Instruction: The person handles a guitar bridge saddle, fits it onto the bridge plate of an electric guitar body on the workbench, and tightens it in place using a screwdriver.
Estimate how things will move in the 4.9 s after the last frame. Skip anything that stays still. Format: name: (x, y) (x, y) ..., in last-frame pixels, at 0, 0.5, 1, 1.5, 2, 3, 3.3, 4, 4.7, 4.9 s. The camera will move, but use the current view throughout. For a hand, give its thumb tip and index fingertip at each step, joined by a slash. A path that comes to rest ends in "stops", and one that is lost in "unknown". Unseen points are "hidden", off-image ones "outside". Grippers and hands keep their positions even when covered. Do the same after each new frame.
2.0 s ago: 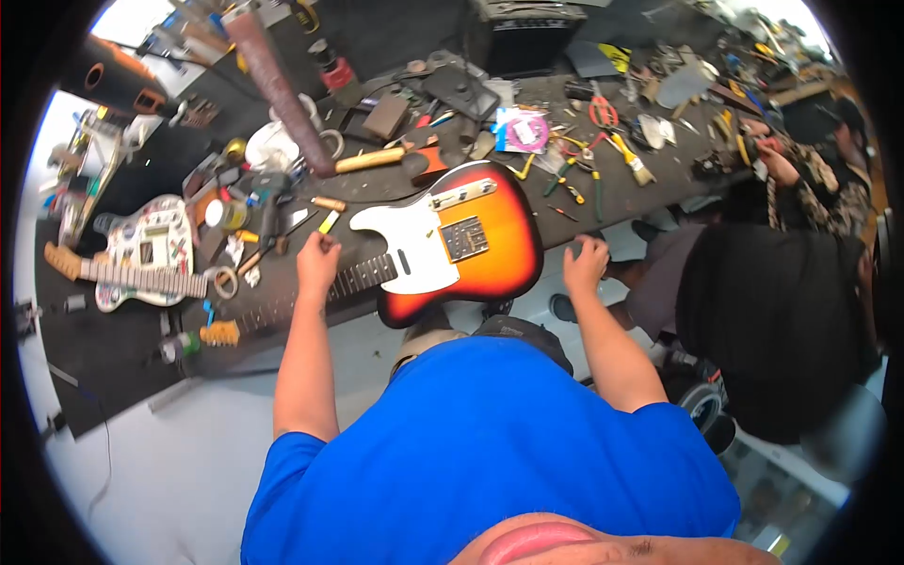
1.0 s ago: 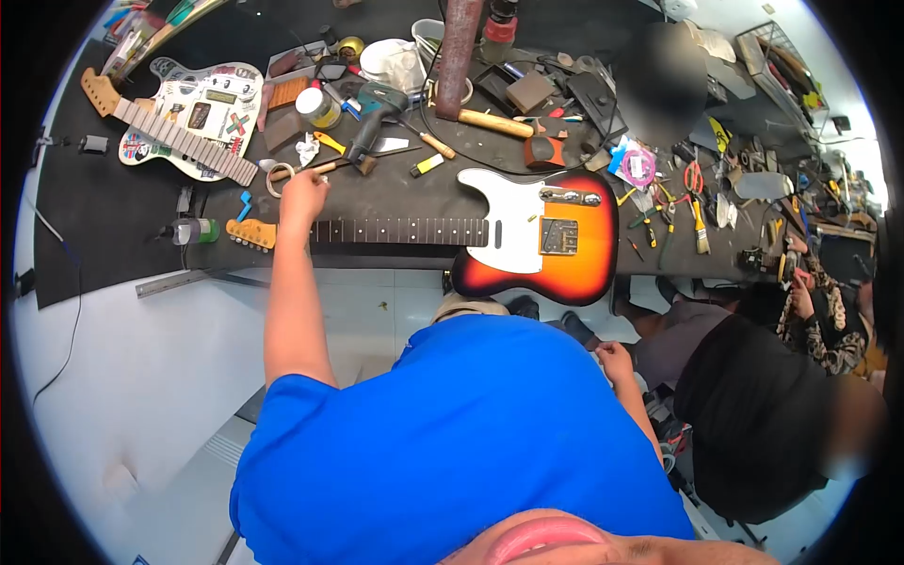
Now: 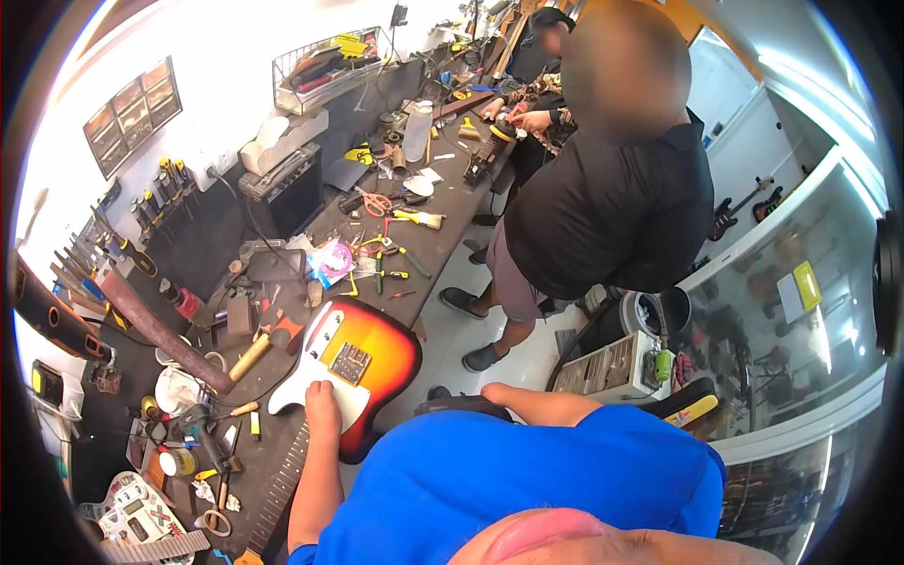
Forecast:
small metal bridge saddle: hidden hidden (303, 365) (298, 347) (304, 339) (403, 380) (395, 367) (369, 360) (342, 357) (343, 356)
small thin screwdriver: (403, 294) (403, 294) (403, 294) (403, 294) (403, 294) (403, 294) (403, 294) (403, 294) (396, 296) (381, 302)
left hand: (327, 393)/(329, 390) (332, 399)/(333, 385) (302, 376)/(292, 361) (292, 358)/(283, 334) (309, 351)/(295, 330) (402, 380)/(395, 370) (399, 369)/(395, 364) (369, 359)/(366, 357) (345, 360)/(343, 358) (346, 361)/(343, 360)
right hand: (482, 402)/(484, 403) (475, 404)/(474, 399) (467, 383)/(471, 377) (320, 342)/(313, 345) (303, 332)/(297, 341) (397, 374)/(378, 367) (394, 360)/(372, 349) (381, 333)/(378, 335) (399, 295)/(397, 291) (382, 301)/(379, 297)

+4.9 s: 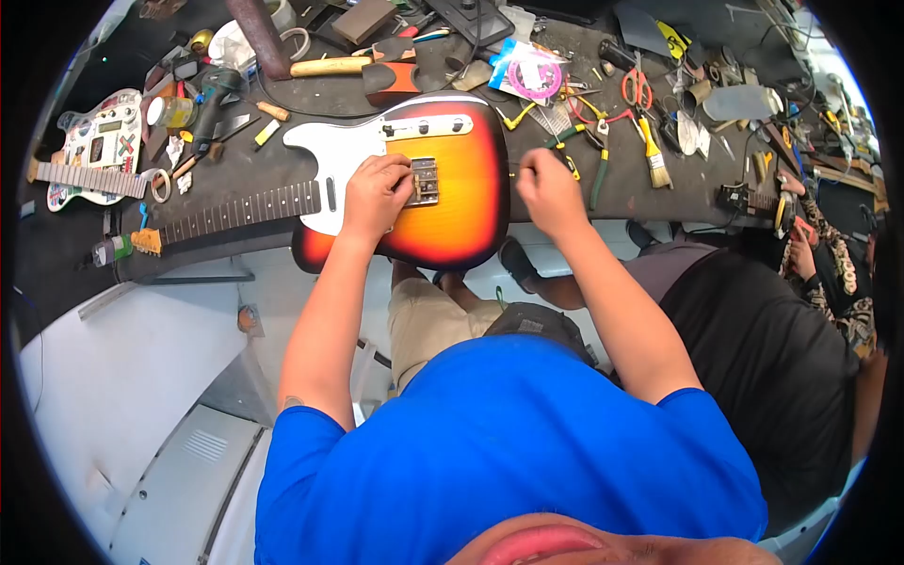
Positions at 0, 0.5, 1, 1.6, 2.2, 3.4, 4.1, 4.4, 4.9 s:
small thin screwdriver: (520, 175) (457, 165) stops
right hand: (522, 175)/(525, 168) (467, 168)/(464, 161) stops

